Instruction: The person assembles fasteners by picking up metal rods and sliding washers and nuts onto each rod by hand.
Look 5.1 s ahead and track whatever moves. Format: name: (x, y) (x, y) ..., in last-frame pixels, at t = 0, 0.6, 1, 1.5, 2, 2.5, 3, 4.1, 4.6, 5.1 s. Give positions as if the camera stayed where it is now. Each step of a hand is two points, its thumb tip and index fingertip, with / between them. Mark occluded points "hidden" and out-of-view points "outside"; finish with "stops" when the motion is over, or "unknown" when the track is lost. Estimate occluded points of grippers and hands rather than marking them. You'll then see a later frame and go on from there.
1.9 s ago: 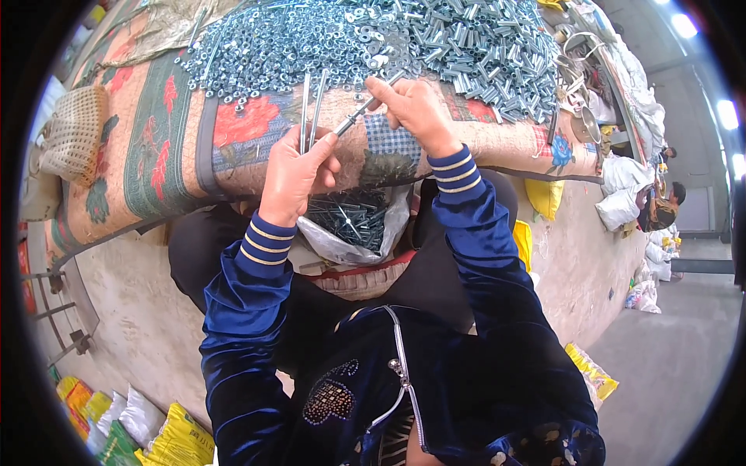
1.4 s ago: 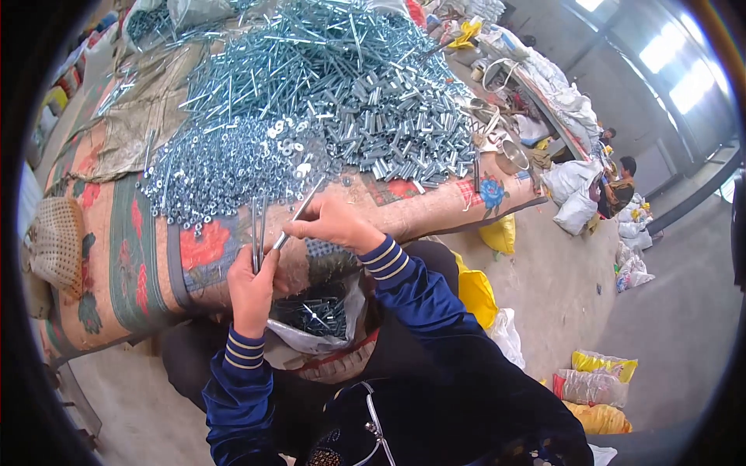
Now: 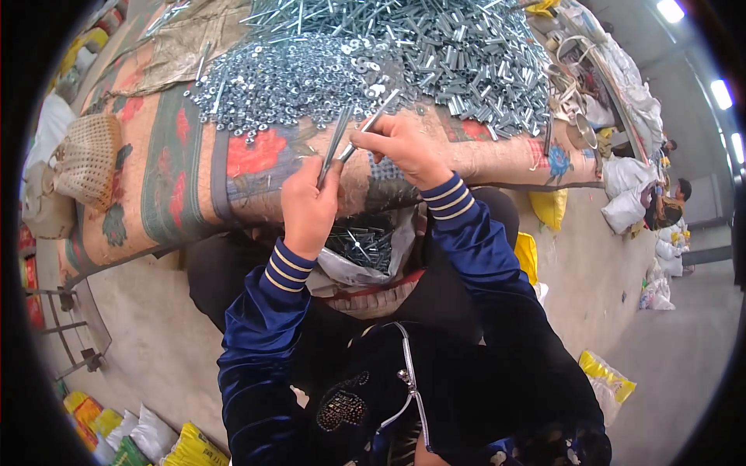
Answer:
long metal bolt: (336, 142) (325, 138) (372, 145) (347, 164) (308, 142) (316, 142) (346, 147) (332, 141) (334, 146) (349, 149)
long metal bolt: (331, 144) (322, 140) (362, 152) (327, 145) (285, 143) (292, 144) (318, 147) (299, 149) (302, 150) (308, 145)
short metal sleeve: hidden (440, 93) (395, 115) (331, 191) (298, 184) (306, 186) hidden (315, 186) (317, 188) (330, 178)
flat metal washer: hidden hidden hidden hidden hidden (373, 113) (366, 113) (326, 153) (327, 159) (338, 161)
left hand: (339, 167)/(338, 171) (328, 164)/(336, 162) (358, 178)/(369, 179) (328, 164)/(341, 164) (300, 157)/(308, 157) (310, 160)/(311, 160) (334, 169)/(330, 167) (322, 164)/(321, 158) (322, 168)/(321, 162) (332, 166)/(330, 159)
right hand: (355, 140)/(354, 141) (435, 91)/(438, 88) (409, 107)/(401, 99) (353, 176)/(344, 163) (423, 111)/(428, 109) (375, 118)/(379, 116) (371, 117)/(370, 109) (361, 129)/(366, 126) (357, 118)/(362, 117) (367, 126)/(366, 117)

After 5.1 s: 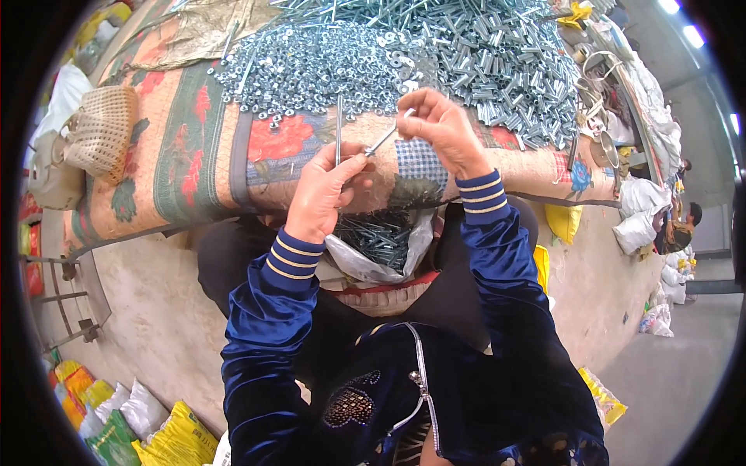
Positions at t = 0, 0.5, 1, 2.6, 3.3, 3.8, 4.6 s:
long metal bolt: (380, 141) (392, 137) (409, 131) (401, 128) (407, 127) hidden hidden
long metal bolt: (338, 133) (367, 137) (371, 143) (364, 145) (368, 145) (357, 129) (407, 161)
short metal sleeve: (357, 169) (372, 161) (386, 154) (373, 153) (377, 151) hidden hidden
short metal sleeve: hidden hidden hidden hidden hidden (488, 113) (427, 141)
flat metal washer: (367, 153) (383, 146) (400, 139) hidden hidden hidden hidden
small metal nut: (409, 113) (386, 143) (402, 137) hidden hidden hidden hidden
left hand: (361, 157)/(359, 149) (367, 155)/(374, 175) (375, 167)/(379, 174) (367, 165)/(363, 168) (372, 166)/(365, 169) (356, 151)/(366, 147) (391, 179)/(401, 184)
right hand: (400, 120)/(400, 110) (400, 115)/(386, 127) (429, 96)/(405, 107) (390, 139)/(383, 129) (389, 137)/(386, 133) (481, 115)/(488, 114) (441, 138)/(430, 124)

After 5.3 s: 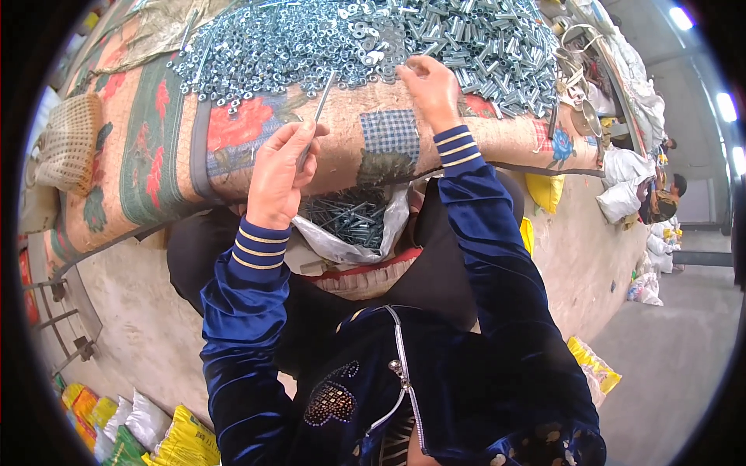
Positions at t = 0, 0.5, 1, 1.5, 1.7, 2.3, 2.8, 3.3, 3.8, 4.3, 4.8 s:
long metal bolt: (317, 114) (311, 116) (310, 113) (333, 119) (332, 120) (297, 108) (286, 108) (321, 120) (325, 130) (327, 123) (357, 100)
short metal sleeve: (304, 154) (299, 156) (299, 153) (296, 151) (295, 151) (291, 150) (281, 151) (302, 162) (308, 157) (307, 152) (338, 131)
flat metal washer: hidden hidden (371, 78) (359, 82) (352, 85) (296, 113) (285, 113) (319, 129) (316, 143) (331, 130) (347, 116)
small metal nut: hidden hidden hidden hidden hidden hidden (359, 83) (343, 78) (354, 92) (352, 101) (350, 111)
left hand: (307, 124)/(322, 132) (303, 125)/(318, 132) (304, 126)/(315, 132) (321, 135)/(327, 137) (321, 134)/(329, 137) (291, 120)/(304, 122) (281, 118)/(292, 121) (309, 132)/(318, 134) (299, 125)/(316, 124) (286, 113)/(311, 117) (329, 137)/(337, 143)
right hand: (399, 68)/(402, 61) (409, 84)/(409, 81) (373, 79)/(378, 77) (363, 84)/(362, 77) (360, 86)/(353, 77) (339, 83)/(339, 73) (361, 82)/(358, 79) (352, 78)/(344, 73) (355, 88)/(355, 80) (316, 128)/(311, 130) (352, 95)/(342, 101)

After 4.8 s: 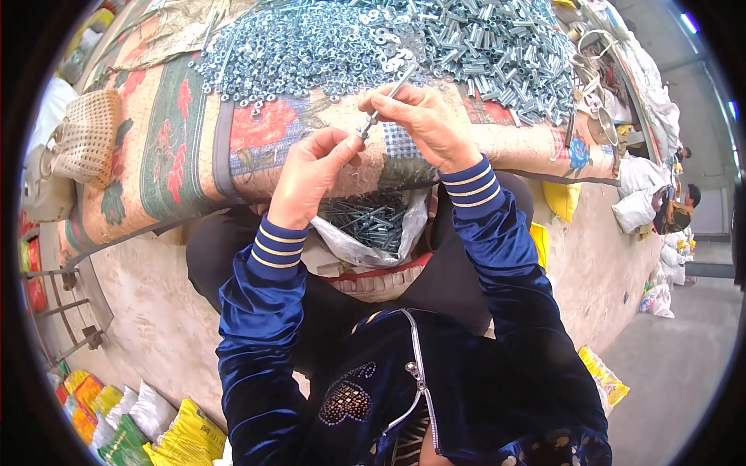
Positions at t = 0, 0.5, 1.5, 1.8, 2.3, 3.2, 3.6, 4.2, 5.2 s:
left hand: (353, 140)/(361, 147) (353, 149)/(354, 140) (349, 152)/(345, 143) (349, 153)/(345, 141) (352, 146)/(355, 156) (351, 145)/(354, 151) (349, 153)/(341, 150) (219, 62)/(215, 62) outside
right hand: (378, 101)/(367, 106) (381, 86)/(373, 87) (376, 90)/(378, 92) (372, 103)/(369, 102) (387, 91)/(373, 87) (376, 120)/(371, 115) (359, 114)/(368, 128) (385, 150)/(386, 135) (394, 139)/(391, 129)

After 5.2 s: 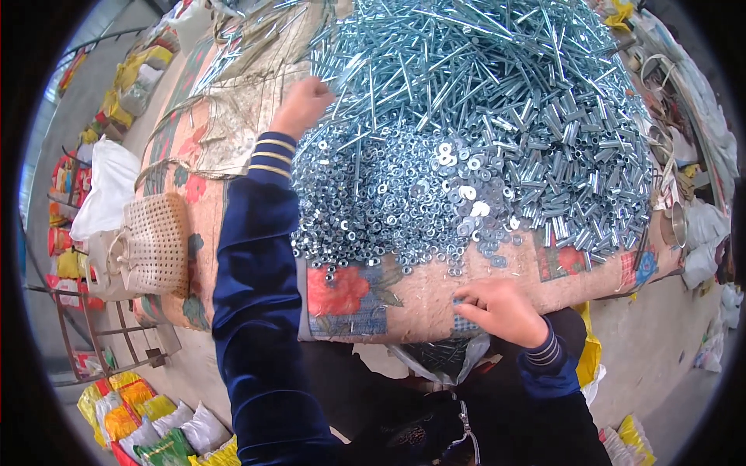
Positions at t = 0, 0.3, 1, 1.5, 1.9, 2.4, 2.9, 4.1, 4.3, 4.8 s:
bunch of long metal bolts: hidden hidden hidden (337, 82) (321, 182) (435, 292) (455, 285) (438, 341) (442, 366) (439, 379)
left hand: (332, 103)/(322, 98) (377, 110)/(355, 87) (365, 102)/(360, 99) (340, 113)/(331, 103) (339, 195)/(345, 203) (453, 284)/(459, 281) (474, 290)/(479, 290) (456, 337)/(476, 339) (462, 366)/(478, 371) (463, 378)/(475, 385)
right hand: (460, 309)/(459, 295) (457, 308)/(458, 297) (456, 308)/(460, 297) (456, 309)/(459, 299) (447, 280)/(452, 255) (463, 260)/(462, 236) (494, 233)/(474, 230) (477, 324)/(476, 282) (471, 333)/(448, 294) (468, 354)/(440, 326)

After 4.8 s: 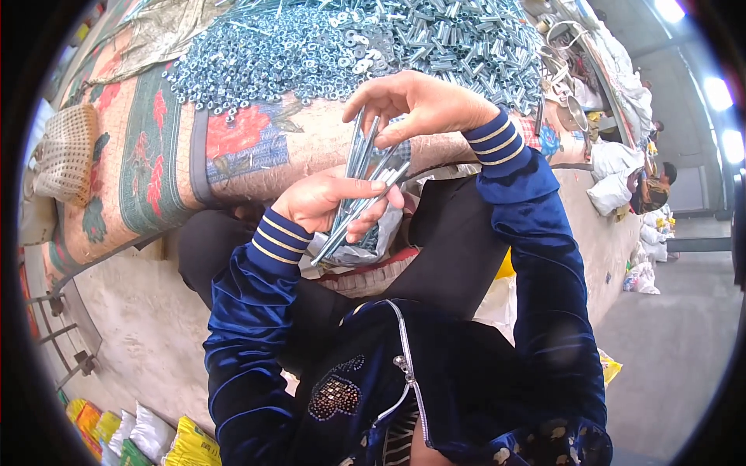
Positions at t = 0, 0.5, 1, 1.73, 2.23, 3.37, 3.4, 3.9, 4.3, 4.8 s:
bunch of long metal bolts: (356, 192) (344, 180) (309, 141) (316, 153) (332, 158) (301, 160) (300, 159) (296, 159) (295, 154) (305, 155)
short metal sleeve: hidden hidden hidden (439, 78) (386, 106) (321, 185) (321, 185) (315, 187) (318, 182) (324, 186)
flat metal washer: hidden hidden hidden hidden hidden hidden hidden hidden (379, 96) (343, 127)
left hand: (383, 181)/(399, 201) (365, 160)/(383, 170) (300, 115)/(319, 108) (330, 154)/(344, 153) (353, 170)/(359, 170) (323, 156)/(325, 148) (322, 156)/(324, 147) (312, 150)/(320, 155) (320, 155)/(322, 154) (330, 159)/(331, 160)
right hand: (381, 148)/(346, 121) (432, 54)/(432, 37) (354, 159)/(360, 134) (439, 83)/(448, 82) (393, 107)/(389, 91) (400, 89)/(404, 86) (391, 87)/(396, 83) (395, 96)/(399, 91) (383, 97)/(386, 90) (353, 130)/(345, 120)

